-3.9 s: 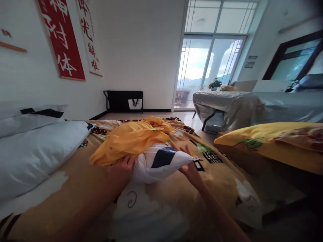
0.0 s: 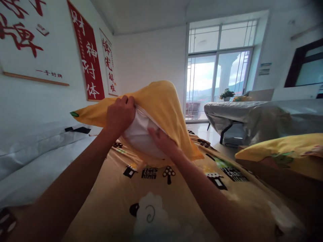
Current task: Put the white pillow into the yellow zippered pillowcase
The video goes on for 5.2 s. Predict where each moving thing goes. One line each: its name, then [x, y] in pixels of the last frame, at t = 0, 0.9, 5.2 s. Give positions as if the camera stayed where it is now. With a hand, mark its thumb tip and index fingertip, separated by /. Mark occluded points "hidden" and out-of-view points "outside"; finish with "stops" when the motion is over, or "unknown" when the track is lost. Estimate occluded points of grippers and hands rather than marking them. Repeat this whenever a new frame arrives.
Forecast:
white pillow with dark corner patch: [141, 134] [130, 125] [144, 144]
yellow zippered pillowcase with carrot print: [151, 113] [160, 99] [160, 160]
left hand: [133, 104]/[130, 102] [102, 113]/[99, 117] [109, 163]/[109, 167]
right hand: [148, 134]/[150, 119] [160, 132]/[146, 127] [213, 159]/[214, 166]

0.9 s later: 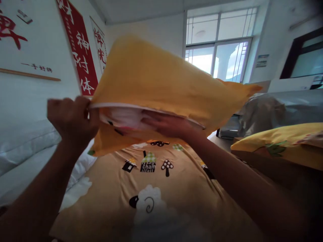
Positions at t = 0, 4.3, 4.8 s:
white pillow with dark corner patch: [126, 120] [142, 139] [144, 143]
yellow zippered pillowcase with carrot print: [156, 91] [158, 154] [156, 160]
left hand: [94, 107]/[92, 111] [107, 158]/[108, 163] unknown
right hand: [158, 126]/[143, 121] [210, 150]/[210, 157] unknown

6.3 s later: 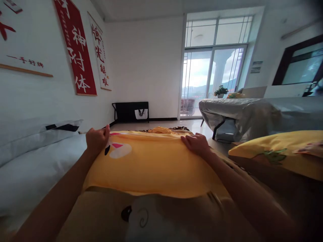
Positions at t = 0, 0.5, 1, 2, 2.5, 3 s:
white pillow with dark corner patch: [142, 155] [142, 157] [127, 114] [134, 163] [137, 154] [140, 145]
yellow zippered pillowcase with carrot print: [151, 163] [148, 186] [127, 85] [139, 133] [139, 155] [141, 122]
left hand: [110, 127]/[107, 135] [111, 162]/[111, 162] [108, 51]/[117, 55] [91, 107]/[81, 99] [95, 129]/[82, 116] [92, 75]/[80, 81]

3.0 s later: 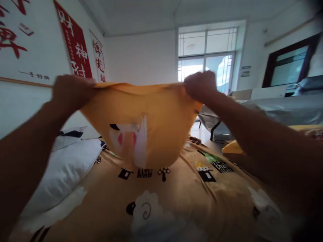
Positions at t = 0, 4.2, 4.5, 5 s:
right hand: [183, 78]/[185, 83] [168, 102]/[169, 97] [170, 99]/[172, 99] unknown

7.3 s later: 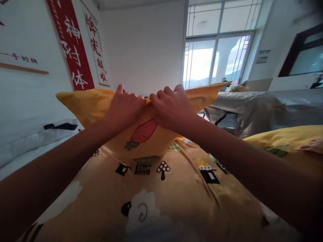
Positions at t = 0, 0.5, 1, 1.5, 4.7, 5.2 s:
white pillow with dark corner patch: hidden hidden hidden hidden [152, 161] [148, 155]
yellow zippered pillowcase with carrot print: [141, 126] [142, 128] [141, 130] [141, 127] [159, 179] [154, 172]
left hand: [139, 104]/[138, 107] [151, 112]/[143, 108] [154, 108]/[144, 110] [145, 108]/[143, 109] [110, 160]/[110, 169] unknown
right hand: [153, 107]/[154, 104] [157, 99]/[154, 102] [157, 105]/[157, 110] [173, 102]/[172, 104] unknown

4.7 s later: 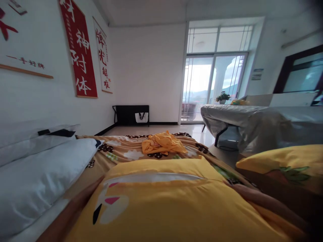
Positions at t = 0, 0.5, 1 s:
white pillow with dark corner patch: [154, 178] [149, 170] [149, 170]
yellow zippered pillowcase with carrot print: [161, 202] [155, 191] [155, 191]

